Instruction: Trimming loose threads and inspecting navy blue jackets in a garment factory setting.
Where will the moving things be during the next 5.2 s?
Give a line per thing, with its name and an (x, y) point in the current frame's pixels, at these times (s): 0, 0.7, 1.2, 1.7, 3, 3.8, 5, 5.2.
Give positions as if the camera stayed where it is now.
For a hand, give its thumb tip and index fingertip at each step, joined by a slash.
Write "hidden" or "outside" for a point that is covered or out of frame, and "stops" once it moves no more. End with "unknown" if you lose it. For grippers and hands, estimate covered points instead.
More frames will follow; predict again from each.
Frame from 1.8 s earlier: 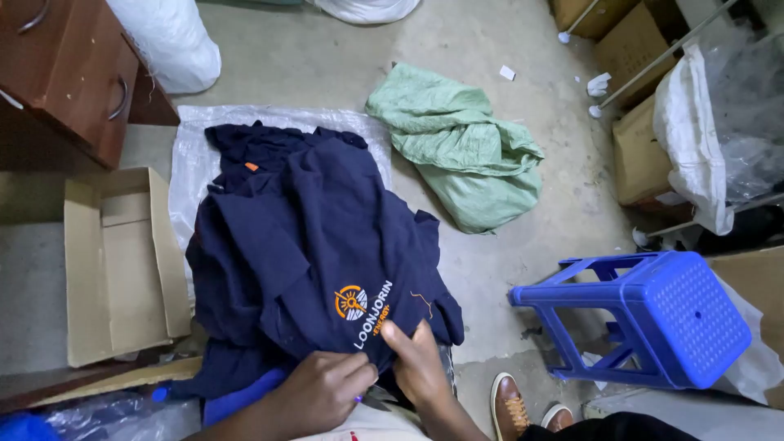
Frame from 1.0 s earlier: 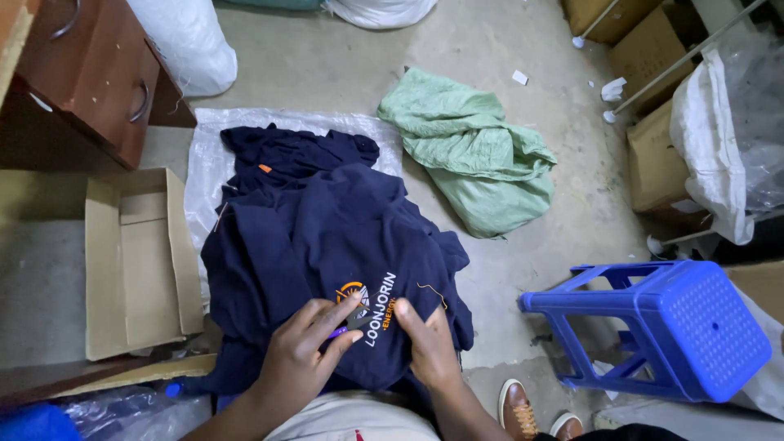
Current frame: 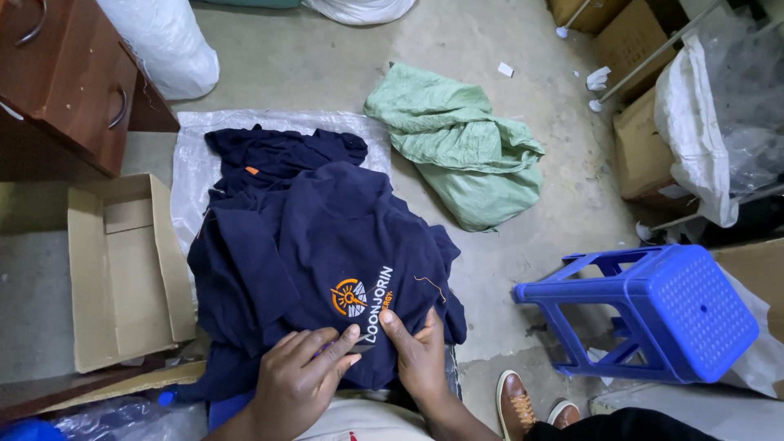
right hand: (385, 314)/(384, 293) (383, 315)/(382, 297) (382, 322)/(381, 304) (382, 322)/(381, 306) (395, 322)/(384, 310) (395, 322)/(382, 312) (393, 328)/(383, 313) (396, 329)/(388, 315)

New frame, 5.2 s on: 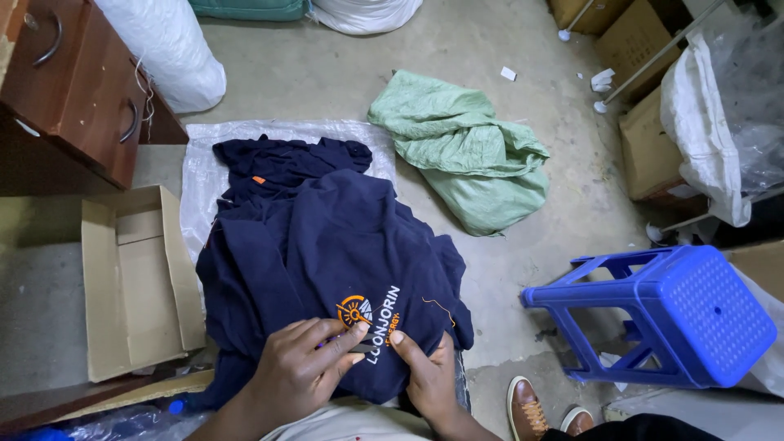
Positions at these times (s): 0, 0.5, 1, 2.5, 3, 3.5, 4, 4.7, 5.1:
left hand: (354, 358)/(363, 329) (355, 357)/(364, 330) (352, 356)/(362, 329) (358, 357)/(364, 328) (358, 357)/(366, 328) (360, 350)/(368, 335) (359, 349)/(369, 335) (370, 351)/(370, 324) (366, 355)/(370, 328)
right hand: (398, 338)/(390, 324) (399, 333)/(391, 318) (400, 334)/(389, 326) (398, 342)/(393, 323) (396, 344)/(394, 327) (395, 348)/(393, 325) (394, 350)/(394, 319) (405, 332)/(404, 309) (404, 333)/(404, 307)

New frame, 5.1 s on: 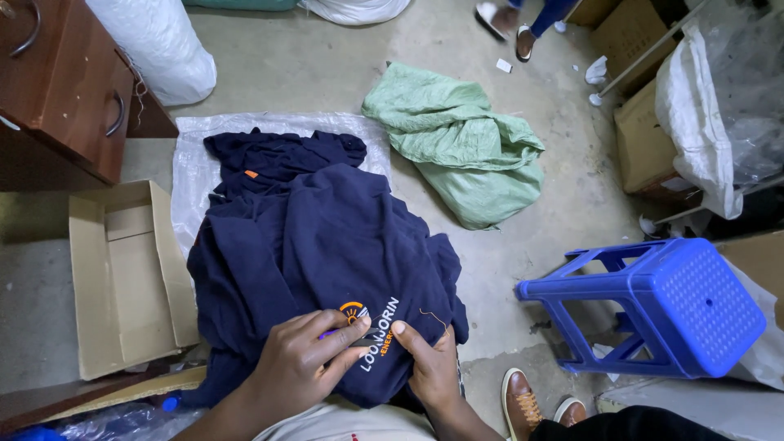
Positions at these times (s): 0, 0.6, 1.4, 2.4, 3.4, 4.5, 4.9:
right hand: (400, 328)/(400, 302) (398, 331)/(395, 305) (395, 332)/(390, 313) (391, 332)/(388, 332) (390, 337)/(388, 326) (390, 343)/(390, 318) (400, 325)/(398, 302)

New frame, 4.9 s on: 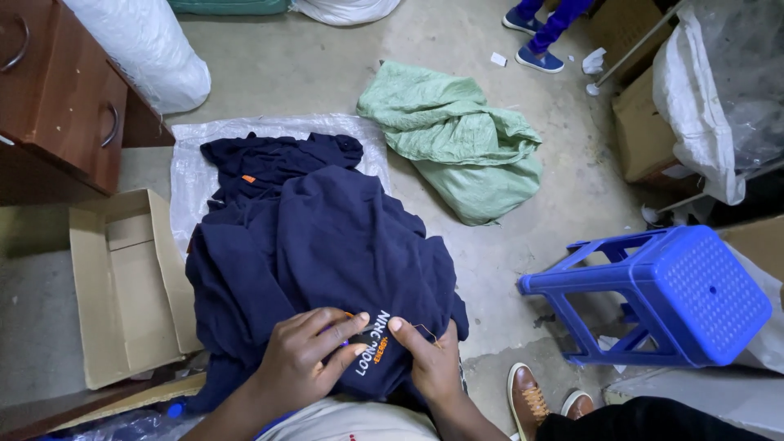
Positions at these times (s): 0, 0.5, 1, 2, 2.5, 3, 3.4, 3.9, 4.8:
right hand: (397, 324)/(394, 301) (395, 326)/(396, 292) (395, 328)/(392, 295) (394, 332)/(392, 297) (397, 335)/(393, 309) (398, 337)/(390, 313) (399, 342)/(394, 312) stops

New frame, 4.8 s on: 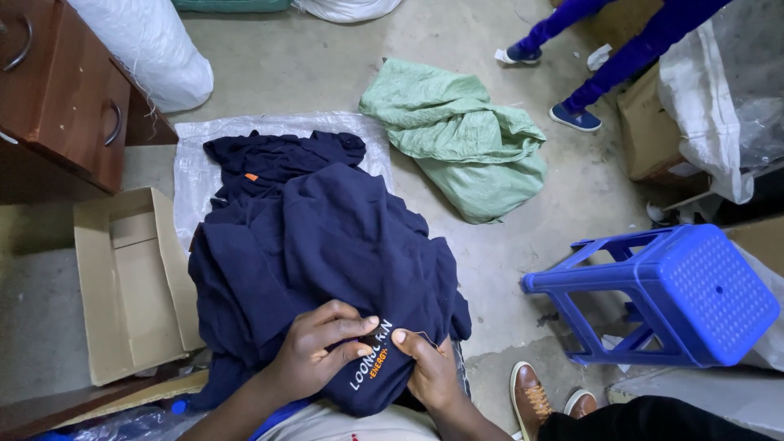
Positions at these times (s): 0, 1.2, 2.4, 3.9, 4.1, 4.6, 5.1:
purple thread snips: (364, 339) (358, 340) (330, 345) (350, 340) (351, 340) (346, 341) (343, 352)
left hand: (369, 350)/(373, 325) (366, 355)/(371, 319) (350, 350)/(334, 302) (345, 348)/(349, 324) (346, 346)/(351, 323) (346, 348)/(346, 319) (346, 362)/(337, 336)
right hand: (403, 338)/(396, 317) (416, 321)/(410, 291) (379, 333)/(385, 295) (383, 336)/(388, 300) (382, 335)/(386, 301) (381, 336)/(383, 302) (386, 338)/(380, 308)

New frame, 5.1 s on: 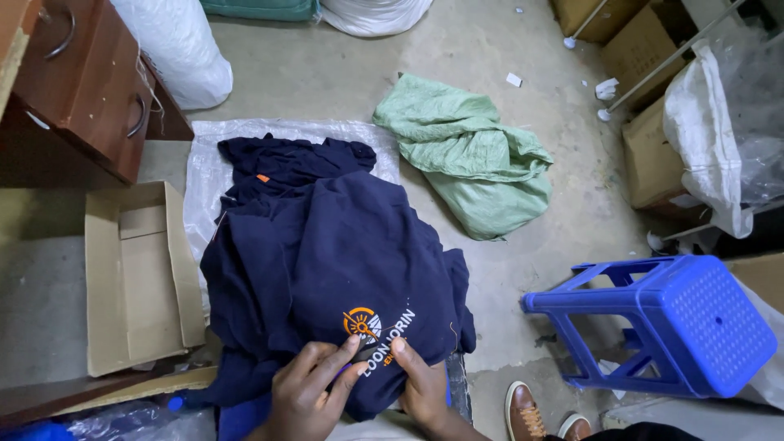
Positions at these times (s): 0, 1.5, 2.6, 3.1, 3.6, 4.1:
purple thread snips: (359, 355) (356, 344) (349, 351) (350, 355) (335, 351) (342, 347)
left hand: (361, 366)/(355, 339) (355, 356)/(348, 333) (353, 361)/(342, 337) (357, 362)/(346, 336) (344, 359)/(330, 334) (346, 357)/(334, 336)
right hand: (399, 345)/(394, 315) (408, 332)/(394, 309) (414, 330)/(396, 309) (414, 332)/(390, 314) (417, 336)/(394, 316) (417, 341)/(391, 318)

